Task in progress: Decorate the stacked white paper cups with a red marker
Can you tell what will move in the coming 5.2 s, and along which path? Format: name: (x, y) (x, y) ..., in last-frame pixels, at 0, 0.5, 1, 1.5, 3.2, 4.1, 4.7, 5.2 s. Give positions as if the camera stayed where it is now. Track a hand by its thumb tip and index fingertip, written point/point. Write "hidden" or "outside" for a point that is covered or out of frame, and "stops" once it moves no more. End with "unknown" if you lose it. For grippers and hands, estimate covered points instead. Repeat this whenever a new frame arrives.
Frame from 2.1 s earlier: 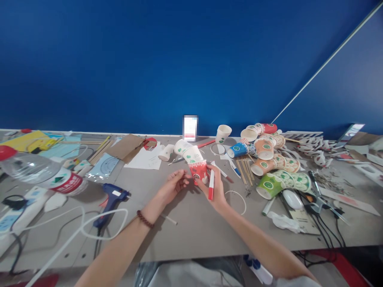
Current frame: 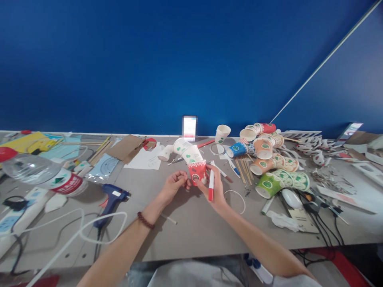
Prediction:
stack of red and white paper cups: (193, 157) (193, 157) (192, 158) (191, 158) (184, 163) stops
white-barreled red marker: (211, 179) (211, 179) (211, 180) (211, 180) (205, 186) stops
red marker cap: (210, 195) (210, 195) (210, 195) (210, 195) (205, 202) (225, 194) stops
left hand: (190, 176)/(187, 179) (187, 173)/(185, 175) (188, 175)/(185, 177) (186, 171)/(185, 178) (186, 171)/(190, 170) (184, 169)/(194, 174) stops
right hand: (197, 180)/(206, 167) (197, 180)/(205, 167) (197, 180)/(206, 168) (196, 181)/(205, 168) (193, 187)/(198, 171) (198, 184)/(198, 184) stops

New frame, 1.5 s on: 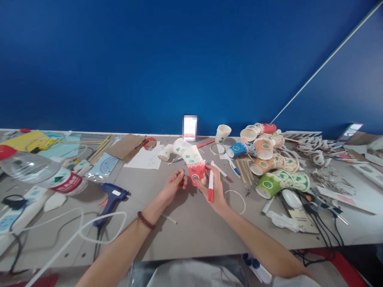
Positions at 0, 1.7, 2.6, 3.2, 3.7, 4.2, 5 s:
stack of red and white paper cups: (191, 157) (184, 163) stops
white-barreled red marker: (211, 179) (205, 185) stops
red marker cap: (210, 195) (205, 202) (225, 194) (226, 192) stops
left hand: (186, 170)/(185, 178) (186, 171)/(191, 169) (184, 169)/(194, 174) stops
right hand: (196, 180)/(205, 167) (193, 186)/(198, 170) (198, 184)/(198, 184) stops

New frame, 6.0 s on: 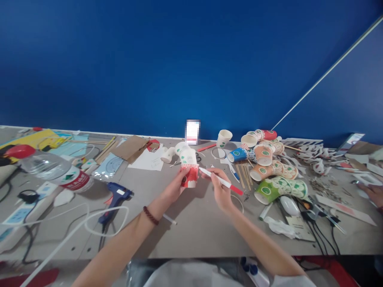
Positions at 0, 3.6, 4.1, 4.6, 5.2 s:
stack of red and white paper cups: (189, 162) hidden hidden hidden (194, 155)
white-barreled red marker: (215, 177) hidden hidden hidden (208, 172)
red marker cap: (236, 191) hidden hidden hidden (209, 186)

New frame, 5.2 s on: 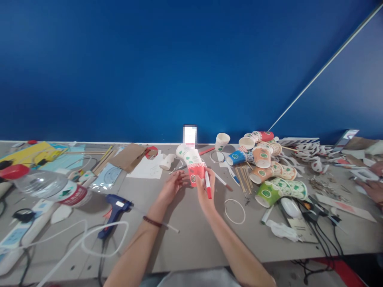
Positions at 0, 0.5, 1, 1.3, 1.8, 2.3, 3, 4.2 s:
stack of red and white paper cups: (193, 162) (194, 162) (192, 164) (191, 164) (192, 163) (184, 166) (178, 165) (177, 165)
white-barreled red marker: (207, 179) (210, 180) (209, 180) (209, 181) (209, 180) (200, 183) (202, 190) (200, 191)
red marker cap: (209, 193) (214, 194) (213, 194) (213, 195) (214, 194) (205, 198) (221, 200) (219, 203)
right hand: (198, 176)/(204, 169) (199, 176)/(206, 170) (198, 178)/(204, 171) (197, 178)/(204, 171) (198, 177)/(204, 171) (189, 185)/(197, 174) (194, 187)/(194, 187) (192, 190)/(192, 188)

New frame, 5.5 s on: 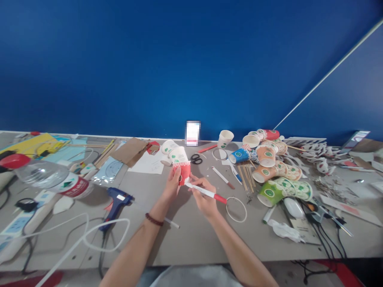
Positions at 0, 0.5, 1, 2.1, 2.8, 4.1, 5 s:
stack of red and white paper cups: (179, 160) (178, 160) (178, 160) (178, 160) (180, 161) (186, 166) (186, 166)
red marker cap: (220, 199) (221, 199) (221, 200) (223, 200) (226, 198) stops
left hand: (180, 165)/(183, 164) (180, 166)/(183, 164) (180, 165)/(183, 164) (179, 166)/(183, 165) (177, 166)/(186, 166) (179, 165)/(193, 170) (179, 165)/(192, 170)

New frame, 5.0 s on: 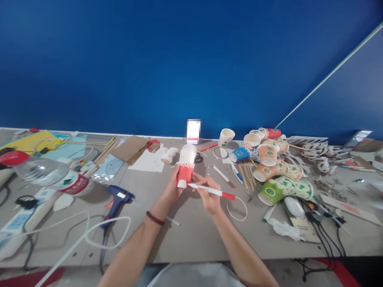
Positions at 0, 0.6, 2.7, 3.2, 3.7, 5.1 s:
stack of red and white paper cups: (187, 164) (187, 164) (194, 158) (193, 158) (191, 161) (180, 163)
white-barreled red marker: (206, 189) (205, 188) (210, 179) (208, 179) (204, 177) (211, 177)
red marker cap: (229, 196) (227, 197) (189, 237) (189, 237) (189, 237) (197, 185)
right hand: (198, 186)/(196, 187) (197, 185)/(196, 185) (196, 178)/(204, 169) (195, 178)/(203, 169) (193, 180)/(199, 168) (207, 172)/(213, 176)

